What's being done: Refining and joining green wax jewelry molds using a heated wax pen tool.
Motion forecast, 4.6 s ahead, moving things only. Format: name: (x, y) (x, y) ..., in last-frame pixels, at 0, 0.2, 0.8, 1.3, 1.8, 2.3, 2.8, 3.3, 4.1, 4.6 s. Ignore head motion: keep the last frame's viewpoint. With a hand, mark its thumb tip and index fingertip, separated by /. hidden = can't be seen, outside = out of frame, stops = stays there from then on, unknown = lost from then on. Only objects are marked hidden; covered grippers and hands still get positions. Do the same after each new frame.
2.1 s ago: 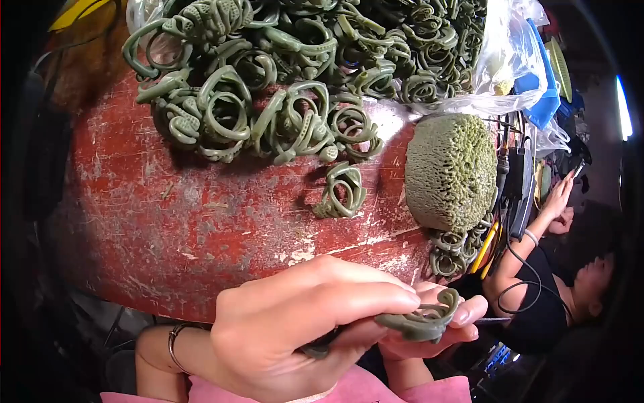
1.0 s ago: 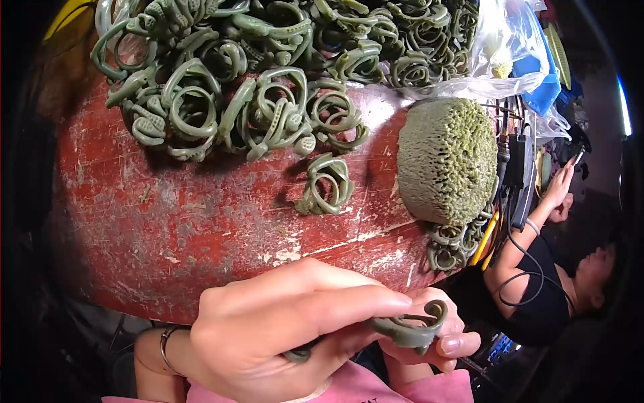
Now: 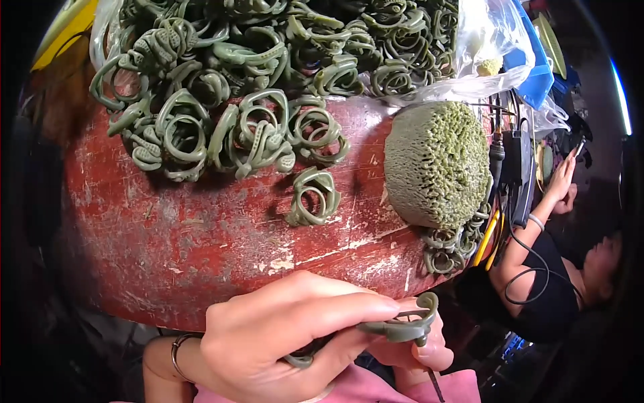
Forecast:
green wax ring mold: (404, 324) (408, 328) (385, 360) (397, 351) (386, 343) (389, 334) (393, 334) (386, 337) (376, 326) (376, 322)
green wax ring mold: (302, 356) (309, 345) hidden hidden hidden (287, 372) (289, 371) (284, 366) (273, 346) (275, 336)
flat metal carving blade: (431, 371) (454, 317) (423, 371) (451, 365) (465, 361) (464, 339) (470, 336) (470, 286) (477, 310) (474, 323)
left hand: (354, 326)/(380, 305) (367, 319)/(389, 302) (328, 363)/(346, 358) (339, 347)/(357, 351) (346, 359)/(362, 335) (360, 342)/(347, 327) (356, 336)/(349, 329) (360, 340)/(344, 325) (344, 325)/(350, 311) (362, 336)/(354, 314)
right hand: (423, 349)/(391, 309) (434, 316)/(405, 301) (424, 401)/(419, 365) (456, 376)/(434, 352) (464, 379)/(426, 352) (473, 371)/(437, 333) (466, 357)/(433, 326) (488, 303)/(432, 303) (500, 323)/(443, 313) (489, 341)/(429, 330)

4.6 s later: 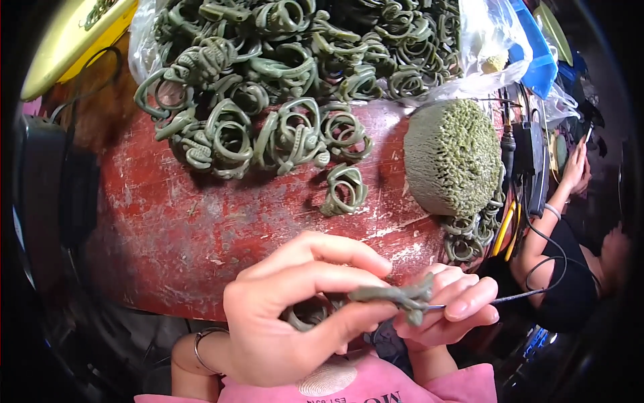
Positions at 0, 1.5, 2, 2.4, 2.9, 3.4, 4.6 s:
green wax ring mold: (396, 297) outside outside outside outside (404, 354) (403, 321)
green wax ring mold: (307, 313) outside outside outside outside (322, 381) (325, 338)
flat metal carving blade: (487, 301) outside outside outside outside (423, 380) (435, 327)
left hand: (385, 311)/(378, 290) outside outside outside outside (393, 388)/(377, 343) (388, 332)/(397, 288)
right hand: (503, 320)/(446, 307) outside unknown

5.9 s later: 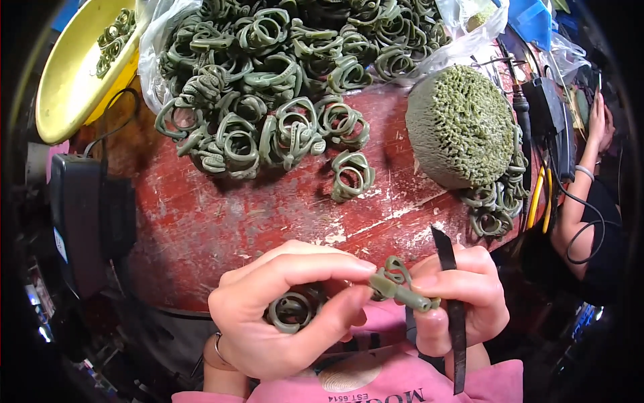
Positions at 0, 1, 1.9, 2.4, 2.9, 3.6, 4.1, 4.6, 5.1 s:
green wax ring mold: (399, 285) (380, 280) (390, 281) (393, 277) (389, 261) (398, 268) (395, 276) (394, 275) (405, 285)
green wax ring mold: (293, 310) (275, 329) (300, 335) (309, 309) (314, 297) (319, 308) (314, 311) (314, 306) (319, 312)
flat metal carving blade: (455, 307) (489, 314) (492, 311) (487, 311) (483, 303) (489, 293) (490, 299) (491, 299) (490, 323)
left hand: (372, 296)/(354, 273) (348, 301)/(312, 289) (382, 319)/(348, 308) (377, 309)/(342, 280) (378, 293)/(364, 272) (365, 297)/(352, 282) (366, 300)/(351, 272) (366, 297)/(348, 272) (372, 300)/(356, 277)
right hand: (391, 311)/(417, 281) (488, 337)/(464, 291) (488, 327)/(470, 294) (482, 342)/(462, 298) (479, 333)/(461, 297) (490, 318)/(462, 286) (481, 325)/(462, 292) (465, 318)/(459, 290) (472, 346)/(454, 313)

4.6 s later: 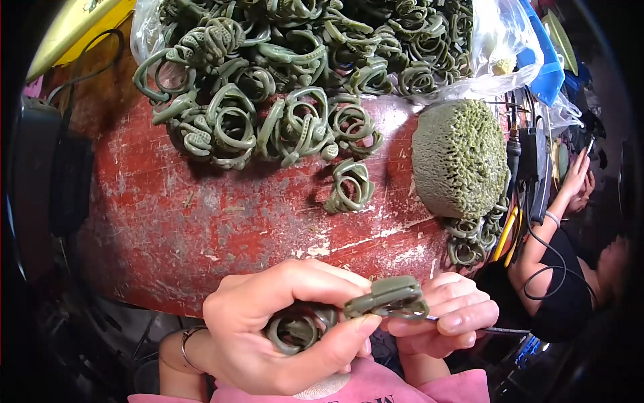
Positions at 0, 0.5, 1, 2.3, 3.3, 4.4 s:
green wax ring mold: (388, 300) (398, 310) (401, 314) (403, 334) (400, 323) (386, 300)
green wax ring mold: (299, 327) (303, 334) (305, 329) (302, 341) (309, 368) (298, 349)
flat metal carving blade: (475, 326) (471, 347) (473, 350) (478, 334) (494, 377) (492, 340)
left hand: (355, 320)/(340, 294) (360, 323)/(348, 299) (377, 320)/(364, 302) (373, 331)/(368, 317) (350, 320)/(378, 312) (359, 326)/(354, 306)
right hand: (448, 342)/(446, 317) (453, 367)/(435, 337) (451, 374)/(437, 338) (422, 344)/(414, 311) (466, 398)/(443, 343) (482, 342)/(458, 322)

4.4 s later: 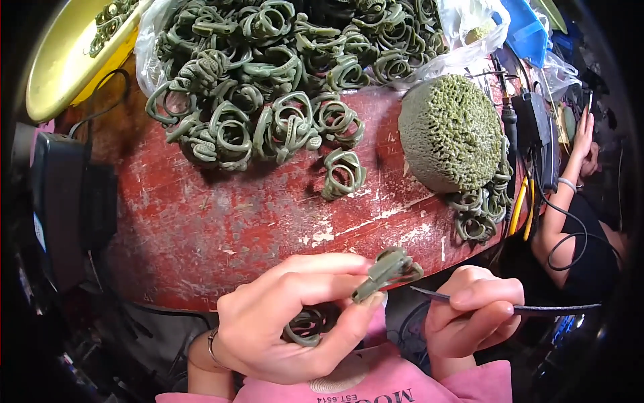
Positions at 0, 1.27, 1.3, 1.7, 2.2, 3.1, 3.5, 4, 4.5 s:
green wax ring mold: (388, 273) (392, 277) (395, 278) (363, 251) (316, 241) (310, 252) (337, 256) (341, 264) (338, 267)
green wax ring mold: (308, 325) (308, 300) (311, 298) (298, 291) (280, 282) (278, 269) (296, 277) (297, 293) (296, 297)
flat metal carving blade: (503, 307) (496, 264) (491, 262) (544, 236) (507, 175) (507, 138) (542, 175) (450, 300) (441, 303)
black corded heated wax pen: (509, 118) (509, 118) (509, 118) (509, 118) (504, 118) (526, 102) (553, 112) (419, 283) (408, 287)
left hand: (366, 302)/(356, 279) (368, 292)/(362, 278) (367, 290)/(363, 275) (356, 277)/(340, 267) (317, 260)/(309, 257) (321, 258)/(286, 221) (359, 264)/(317, 224) (343, 270)/(320, 240) (334, 274)/(320, 241)
right hand: (492, 309)/(465, 291) (477, 270)/(426, 270) (464, 263)/(423, 264) (551, 225)/(524, 195) (503, 132)/(512, 120) (507, 105)/(525, 114) (537, 121)/(546, 137) (392, 305)/(432, 277) (394, 299)/(412, 277)

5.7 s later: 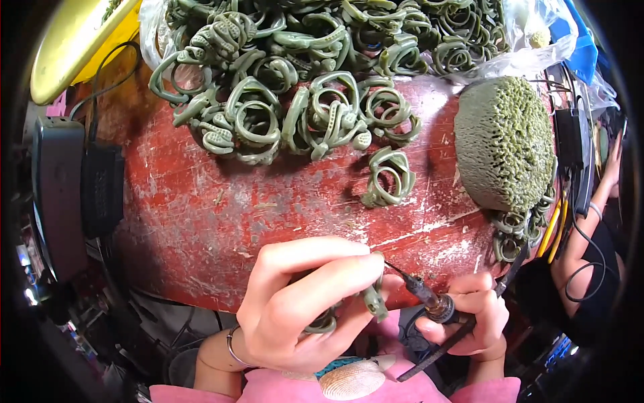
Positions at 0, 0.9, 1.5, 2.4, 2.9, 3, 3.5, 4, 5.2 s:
green wax ring mold: (374, 292) (372, 293) (371, 290) (380, 285) (395, 326) (395, 327) (397, 331) (401, 332) (394, 346)
green wax ring mold: (322, 319) (320, 320) (319, 318) (321, 311) (339, 343) (340, 343) (343, 346) (349, 341) (338, 352)
flat metal carving blade: (468, 325) (469, 326) (475, 326) (507, 300) (510, 329) (510, 328) (509, 343) (510, 337) (529, 312)
black corded heated wax pen: (438, 306) (439, 308) (450, 306) (521, 300) (527, 358) (528, 356) (525, 373) (525, 365) (550, 336)
left hand: (372, 291)/(362, 265) (365, 287)/(358, 261) (371, 284)/(361, 258) (380, 297)/(397, 256) (400, 337)/(426, 313) (401, 338)/(427, 314) (401, 344)/(427, 318) (405, 345)/(429, 319) (395, 354)/(421, 338)
right hand: (408, 320)/(452, 301) (407, 322)/(454, 301) (416, 332)/(459, 299) (464, 313)/(460, 277) (484, 343)/(454, 332) (492, 337)/(463, 324) (494, 351)/(471, 332) (498, 350)/(468, 334) (530, 306)/(501, 295)

